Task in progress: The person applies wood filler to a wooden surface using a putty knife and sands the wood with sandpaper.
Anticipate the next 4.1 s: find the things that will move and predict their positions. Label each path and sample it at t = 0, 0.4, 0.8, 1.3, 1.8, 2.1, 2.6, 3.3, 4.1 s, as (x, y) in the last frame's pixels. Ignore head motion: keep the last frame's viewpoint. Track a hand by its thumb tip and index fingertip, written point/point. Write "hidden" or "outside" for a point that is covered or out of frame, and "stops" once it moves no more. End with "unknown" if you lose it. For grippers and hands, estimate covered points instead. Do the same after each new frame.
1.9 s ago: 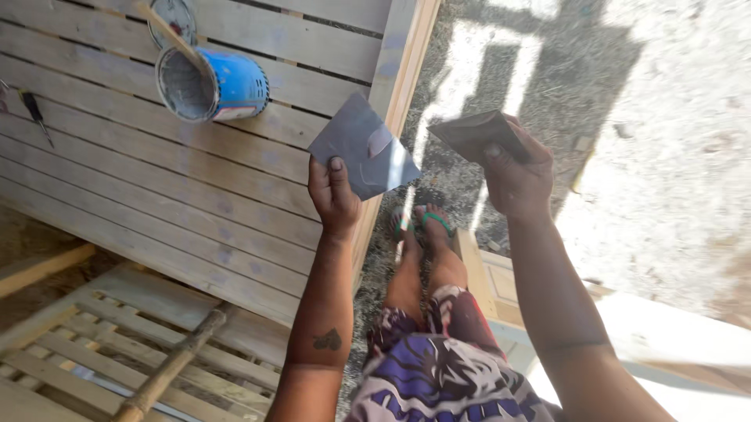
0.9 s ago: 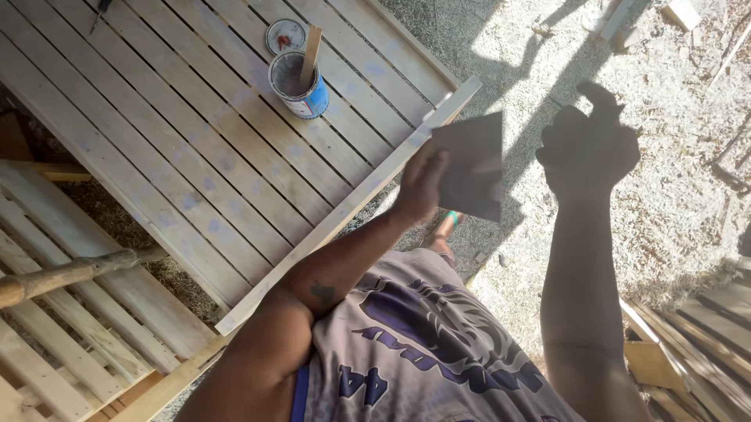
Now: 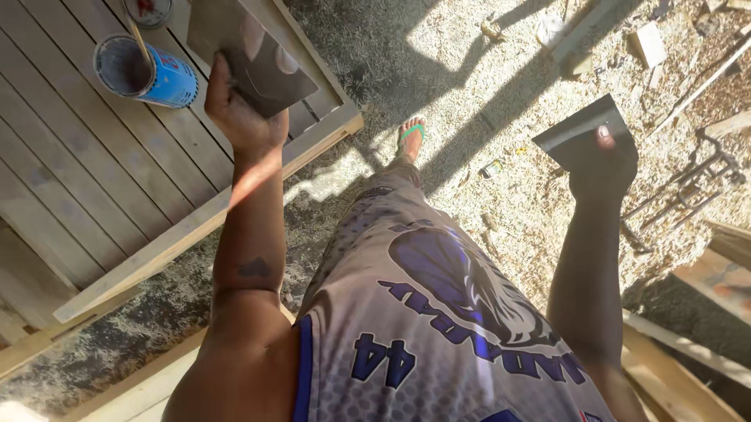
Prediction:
wide metal scraper plate with pink filler: (250, 56) outside (358, 39) (437, 41) outside outside outside outside outside
small metal putty scraper: (583, 134) outside outside outside outside outside outside outside outside
left hand: (218, 58)/(236, 29) outside (354, 73)/(335, 47) (443, 63)/(409, 44) outside outside outside outside outside
right hand: (607, 138)/(598, 127) outside outside outside outside outside outside outside outside

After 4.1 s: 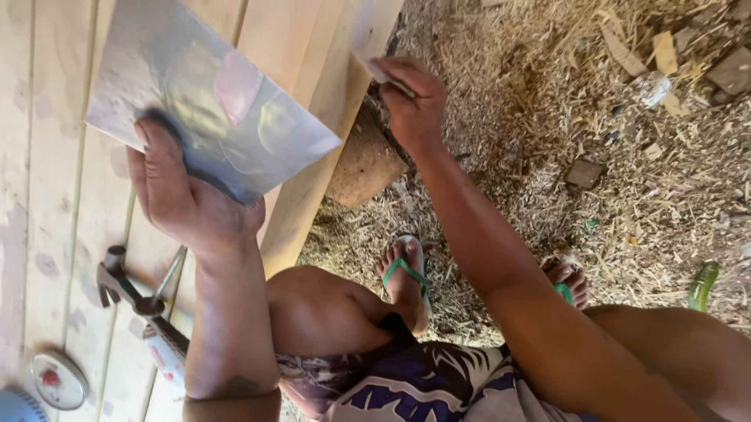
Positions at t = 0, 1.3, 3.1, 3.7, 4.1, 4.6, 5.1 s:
wide metal scraper plate with pink filler: (211, 103) (298, 34) (288, 18) (296, 15) outside (397, 24) (324, 14)
small metal putty scraper: (383, 73) (433, 56) outside outside (451, 3) (487, 19) outside
left hand: (138, 126)/(156, 92) (264, 60)/(250, 27) (237, 22)/outside (247, 22)/outside (285, 33)/(273, 2) (372, 63)/(357, 5) (281, 7)/outside
right hand: (388, 78)/(379, 53) (447, 55)/(416, 46) outside outside (450, 42)/outside (486, 58)/(452, 56) outside

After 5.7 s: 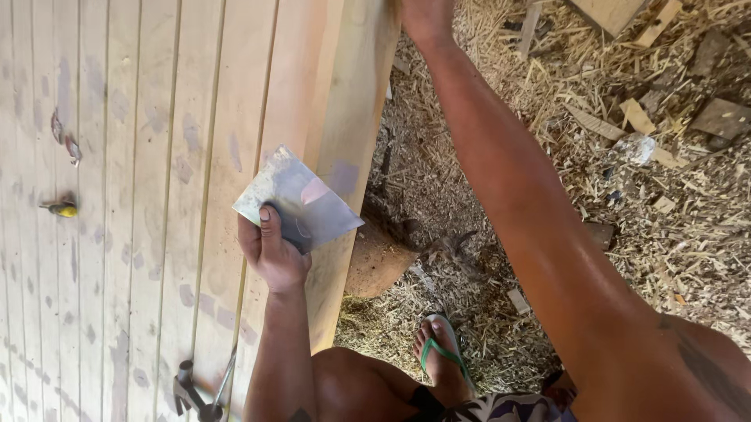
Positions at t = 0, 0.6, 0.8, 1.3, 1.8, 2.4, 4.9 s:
wide metal scraper plate with pink filler: (297, 200) (293, 205) (296, 201) (294, 199) (294, 200) (290, 192) (296, 183)
small metal putty scraper: hidden hidden hidden (416, 16) (410, 57) (402, 120) hidden
left hand: (262, 208)/(267, 190) (261, 213)/(263, 193) (263, 210)/(266, 192) (261, 210)/(264, 193) (258, 208)/(261, 191) (263, 215)/(252, 194) (262, 191)/(269, 181)
right hand: outside/(405, 3) outside/(424, 7) (421, 2)/(414, 17) (416, 25)/(402, 11) unknown

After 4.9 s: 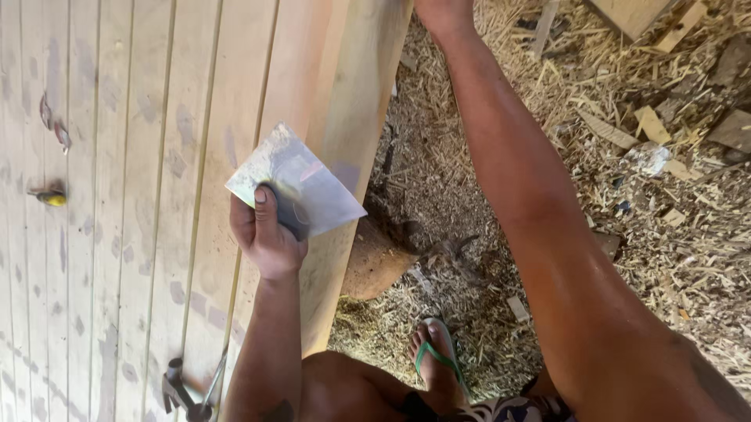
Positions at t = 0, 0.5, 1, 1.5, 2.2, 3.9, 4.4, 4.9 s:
wide metal scraper plate with pink filler: (295, 183) (288, 182) (225, 212) (260, 192) (433, 192) hidden hidden hidden
small metal putty scraper: hidden (404, 108) (360, 222) (405, 199) (574, 91) hidden hidden hidden
left hand: (258, 191)/(266, 180) (258, 189)/(259, 172) (196, 250)/(206, 206) (231, 218)/(239, 187) (358, 192)/(372, 138) unknown

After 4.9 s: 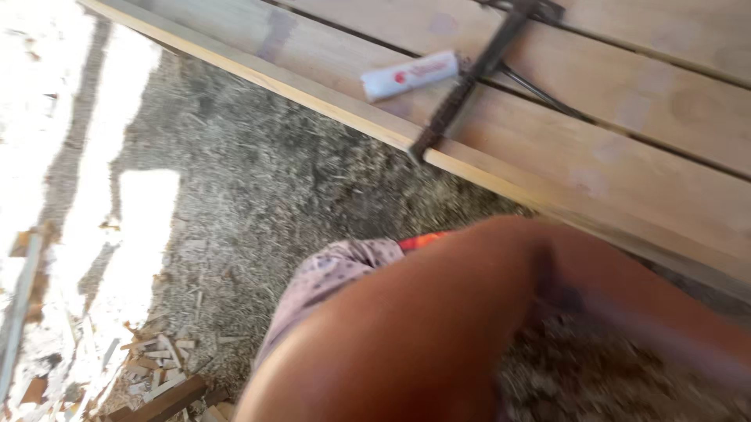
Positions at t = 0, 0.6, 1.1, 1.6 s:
right hand: (702, 275)/(704, 260) outside unknown

